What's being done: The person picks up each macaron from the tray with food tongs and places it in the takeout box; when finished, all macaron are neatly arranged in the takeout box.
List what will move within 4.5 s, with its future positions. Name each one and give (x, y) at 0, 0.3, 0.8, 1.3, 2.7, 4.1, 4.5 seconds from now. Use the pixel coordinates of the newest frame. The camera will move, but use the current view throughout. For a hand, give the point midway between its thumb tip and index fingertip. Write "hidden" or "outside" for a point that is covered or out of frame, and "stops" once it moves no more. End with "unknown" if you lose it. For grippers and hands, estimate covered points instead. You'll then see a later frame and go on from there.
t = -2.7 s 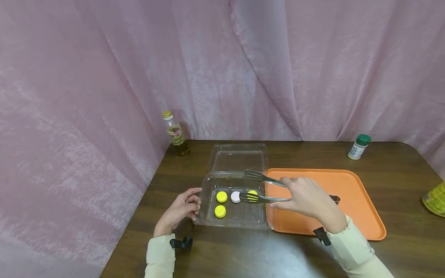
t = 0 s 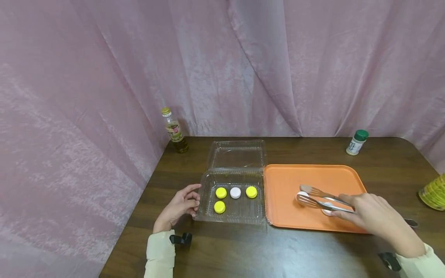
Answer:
metal food tongs: (348, 207) (341, 201) (319, 193) (300, 194) (269, 197) (279, 193) (296, 193)
white macaron: (302, 198) (295, 191) (275, 185) (257, 189) (235, 205) stops
right hand: (330, 207) (324, 203) (305, 197) (285, 196) (261, 204) (267, 194) (281, 193)

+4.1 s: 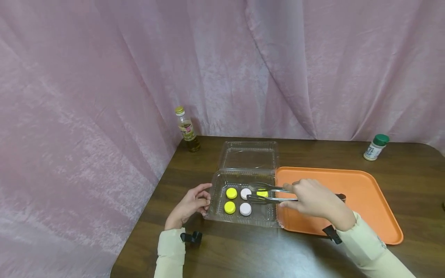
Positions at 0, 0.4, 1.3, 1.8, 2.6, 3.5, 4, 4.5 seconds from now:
metal food tongs: (291, 195) (310, 196) (339, 207) (357, 217) (389, 235) (395, 237) (392, 237) (376, 229)
white macaron: (343, 215) (343, 215) (343, 215) (343, 215) (343, 215) (339, 212) (336, 209) (323, 201)
right hand: (278, 196) (294, 196) (321, 205) (338, 213) (369, 227) (377, 230) (369, 228) (356, 221)

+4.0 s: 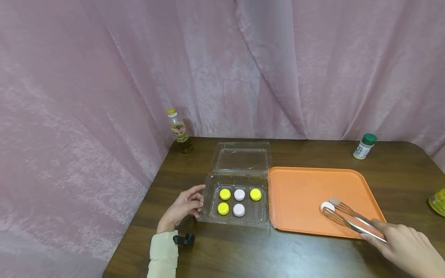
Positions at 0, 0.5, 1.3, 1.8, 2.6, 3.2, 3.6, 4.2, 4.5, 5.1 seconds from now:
metal food tongs: (380, 234) (365, 226) (339, 211) (319, 204) (298, 196) (287, 197) (286, 198) (286, 197) (289, 194) (299, 193)
white macaron: (327, 208) (314, 200) (289, 190) (272, 189) (255, 197) (253, 208) stops
right hand: (359, 226) (346, 219) (322, 209) (303, 204) (286, 202) (277, 203) (276, 206) (278, 206) (280, 206) (284, 198)

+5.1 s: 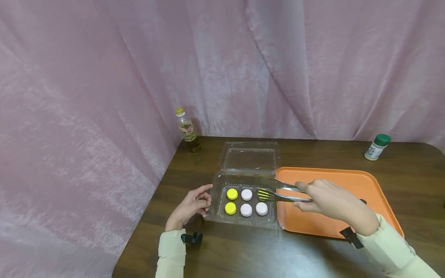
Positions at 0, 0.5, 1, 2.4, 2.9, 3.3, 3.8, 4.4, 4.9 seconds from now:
metal food tongs: (308, 195) (311, 189) (327, 180) (389, 186) (411, 195) (424, 200) (427, 206) (429, 212) (428, 213)
right hand: (292, 199) (299, 189) (317, 174) (383, 182) (409, 196) (416, 201) (417, 205) (425, 209) (424, 214)

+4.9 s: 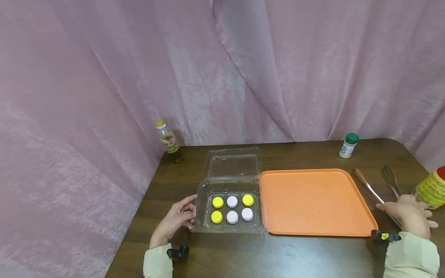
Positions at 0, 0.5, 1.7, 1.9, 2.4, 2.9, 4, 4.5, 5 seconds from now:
right hand: (392, 203) (393, 199) (328, 166) (312, 162) (274, 163) (259, 169) (262, 161) stops

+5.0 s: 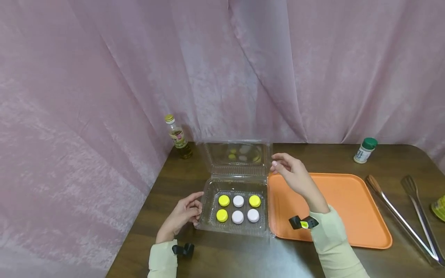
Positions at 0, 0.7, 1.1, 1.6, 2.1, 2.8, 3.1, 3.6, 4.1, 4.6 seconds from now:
clear plastic hinged takeout box: (236, 189) (236, 195) (235, 200) stops
left hand: (200, 201) (201, 201) (199, 207) (196, 204) (193, 202) (196, 209) (196, 211) (196, 215) stops
right hand: (270, 160) (272, 169) (271, 180) (269, 196) (269, 207) (271, 216) (272, 219) (270, 232) (268, 236) (267, 234)

